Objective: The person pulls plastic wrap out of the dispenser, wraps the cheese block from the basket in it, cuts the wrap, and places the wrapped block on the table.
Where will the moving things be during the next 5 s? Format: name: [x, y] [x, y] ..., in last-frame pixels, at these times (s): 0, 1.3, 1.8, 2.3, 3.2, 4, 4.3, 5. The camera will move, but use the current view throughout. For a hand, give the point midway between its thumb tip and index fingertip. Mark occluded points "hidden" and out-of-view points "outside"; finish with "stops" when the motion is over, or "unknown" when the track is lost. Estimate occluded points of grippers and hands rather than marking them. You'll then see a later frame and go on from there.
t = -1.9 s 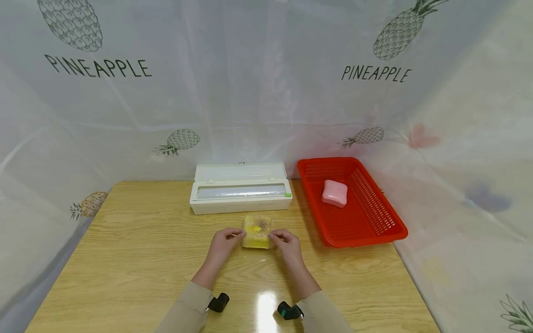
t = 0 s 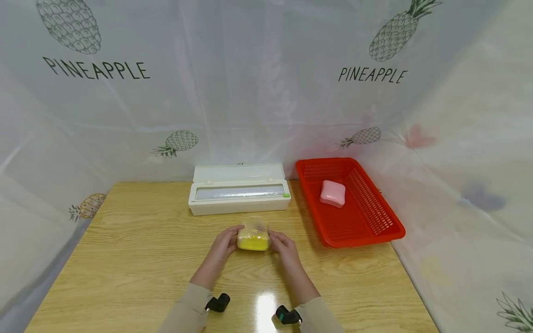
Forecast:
yellow cheese block in plastic wrap: [253, 238] [250, 248] [244, 249] [229, 244] [170, 226] [161, 221] [159, 204] [159, 204]
left hand: [240, 232] [240, 233] [242, 235] [226, 229] [162, 222] [150, 216] [159, 203] [201, 197]
right hand: [269, 237] [262, 233] [255, 232] [240, 230] [244, 235] [249, 229] [255, 219] [274, 194]

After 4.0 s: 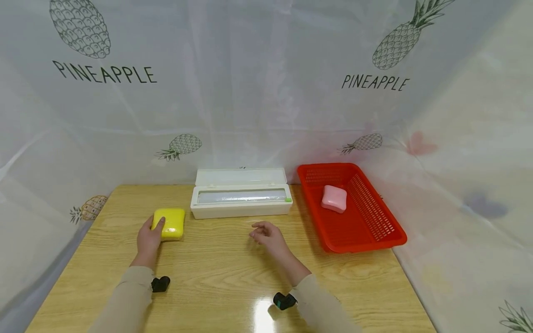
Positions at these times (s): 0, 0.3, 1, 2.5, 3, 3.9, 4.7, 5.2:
left hand: [152, 218] [161, 205] [204, 200] [206, 194] [207, 193] [206, 188] [206, 181] [205, 182]
right hand: [252, 233] [258, 222] [276, 198] [275, 197] [259, 197] [253, 200] [258, 195] [271, 206]

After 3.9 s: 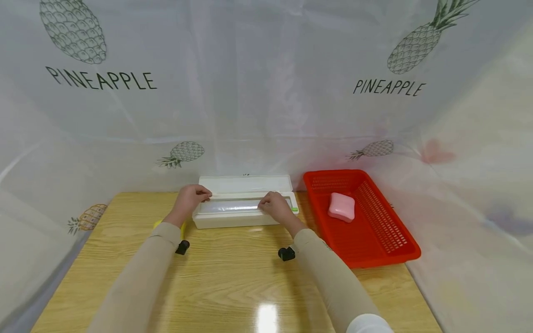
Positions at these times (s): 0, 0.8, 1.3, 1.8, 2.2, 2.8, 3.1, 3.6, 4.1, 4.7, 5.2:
clear plastic wrap sheet: [236, 202] [239, 199] [241, 200] stops
right hand: [258, 209] [263, 204] [276, 215] [286, 207] [288, 201] [289, 200] [292, 198] [288, 205] [279, 216] [275, 214] [284, 197]

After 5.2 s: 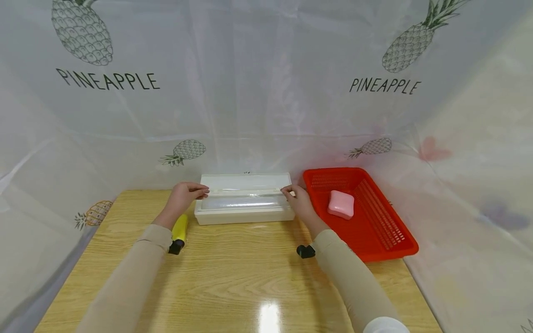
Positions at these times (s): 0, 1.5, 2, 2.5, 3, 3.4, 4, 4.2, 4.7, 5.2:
clear plastic wrap sheet: [245, 195] [246, 185] [244, 176] [244, 168] [244, 163] [244, 171] [245, 189] [244, 200] [246, 236] [246, 250]
left hand: [205, 191] [199, 168] [194, 151] [189, 135] [184, 125] [183, 145] [179, 183] [174, 204] [176, 274] [186, 308]
right hand: [283, 194] [292, 173] [295, 156] [298, 138] [301, 128] [302, 143] [312, 178] [315, 197] [310, 255] [300, 281]

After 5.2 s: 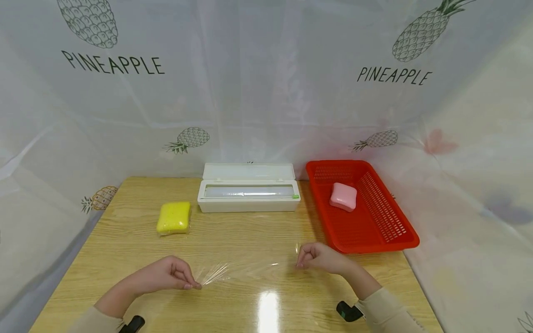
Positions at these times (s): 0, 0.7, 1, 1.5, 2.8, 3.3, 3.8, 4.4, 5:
pink cheese block: [343, 197] [343, 197] [343, 197] [343, 197] [344, 197] [345, 198] [341, 200] [289, 217] [261, 238]
clear plastic wrap sheet: [248, 239] [248, 242] [250, 245] [251, 252] stops
left hand: [189, 293] [200, 304] [203, 302] [221, 278] [278, 256] [269, 255] [279, 252] [270, 230] [247, 243]
right hand: [302, 271] [299, 284] [299, 286] [327, 244] [352, 208] [355, 199] [353, 205] [298, 228] [272, 252]

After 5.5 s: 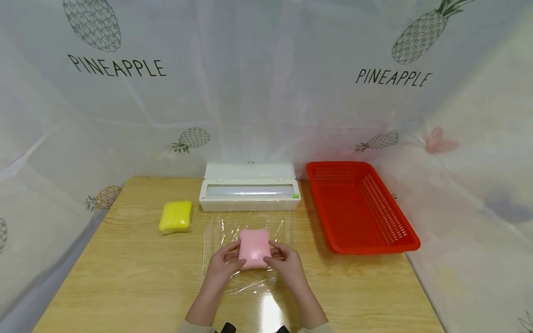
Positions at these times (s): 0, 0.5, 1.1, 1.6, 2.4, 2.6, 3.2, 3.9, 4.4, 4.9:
left hand: [243, 256] [241, 264] [239, 262] [206, 263] [203, 301] [203, 303] [201, 298] [200, 281] [199, 278] [202, 268]
right hand: [267, 254] [263, 263] [266, 261] [300, 259] [295, 288] [295, 288] [297, 282] [296, 272] [294, 277] [294, 266]

